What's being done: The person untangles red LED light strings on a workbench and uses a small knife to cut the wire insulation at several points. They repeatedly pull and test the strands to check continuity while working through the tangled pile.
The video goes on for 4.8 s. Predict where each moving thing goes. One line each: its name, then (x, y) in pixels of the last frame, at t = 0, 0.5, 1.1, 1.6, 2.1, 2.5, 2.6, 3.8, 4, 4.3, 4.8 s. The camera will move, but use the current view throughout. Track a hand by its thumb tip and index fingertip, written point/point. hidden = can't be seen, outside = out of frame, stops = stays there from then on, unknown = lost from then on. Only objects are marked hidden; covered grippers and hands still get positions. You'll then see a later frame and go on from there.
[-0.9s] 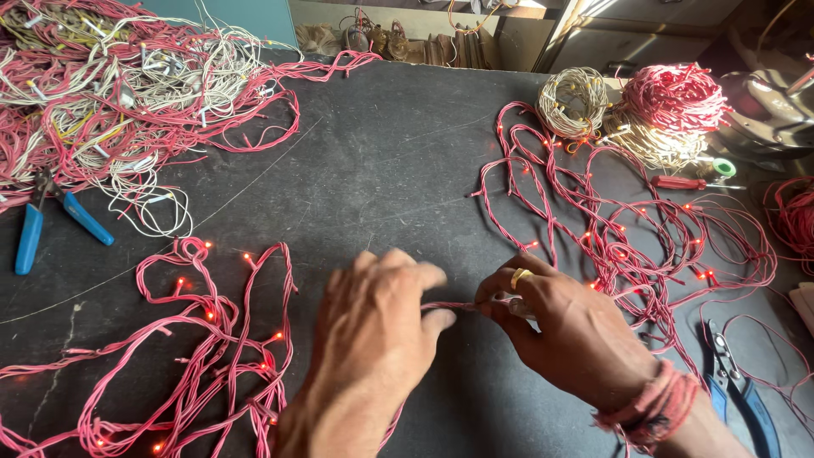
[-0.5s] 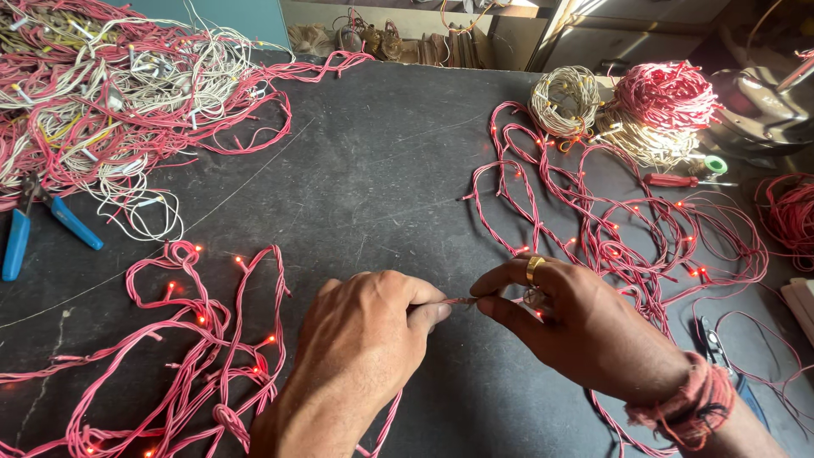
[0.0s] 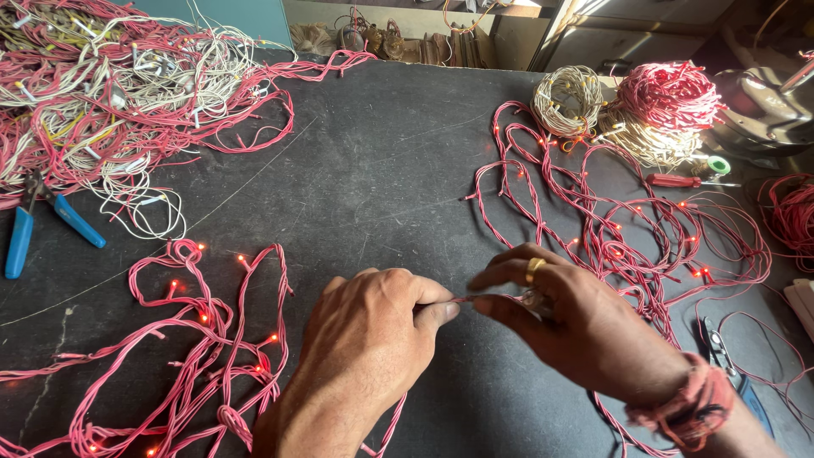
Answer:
red LED light string: (463, 299) (463, 295) (456, 299) (461, 304) (458, 305) (410, 292) (403, 294) (465, 263) (473, 277) (457, 303) (433, 298)
small knife: (534, 300) (523, 303) (523, 302) (576, 271) (580, 296) (690, 249) (687, 264) (602, 254) (627, 247) (625, 271) (596, 286)
left hand: (448, 309)/(442, 312) (452, 307)/(446, 304) (444, 308)/(442, 309) (427, 314)/(422, 311) (393, 321)/(386, 315) (269, 342)/(262, 337) (254, 346)/(246, 342) (426, 334)/(396, 285) (440, 328)/(427, 311) (384, 364)/(374, 350) (340, 385)/(333, 361)
right hand: (484, 309)/(476, 291) (483, 305)/(477, 289) (474, 313)/(468, 301) (518, 279)/(507, 261) (549, 306)/(544, 295) (634, 267)/(632, 260) (632, 279)/(636, 274) (535, 254)/(525, 249) (570, 251)/(557, 260) (587, 276)/(582, 274) (557, 302)/(552, 294)

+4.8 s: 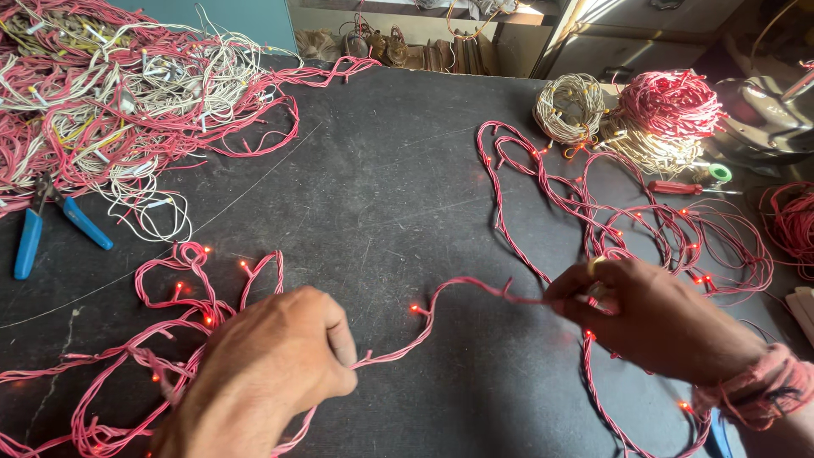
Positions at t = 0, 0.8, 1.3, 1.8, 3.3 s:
red LED light string: (435, 303) (474, 360) (476, 352) (469, 357) (483, 349)
small knife: (598, 293) (544, 330) (534, 316) (519, 330) (538, 308)
left hand: (342, 389)/(335, 365) (446, 341)/(433, 343) (437, 347)/(455, 343) (452, 347)/(445, 346) (445, 345)/(436, 347)
right hand: (558, 308)/(553, 300) (508, 349)/(492, 338) (507, 333)/(499, 322) (485, 355)/(484, 340) (609, 271)/(563, 295)

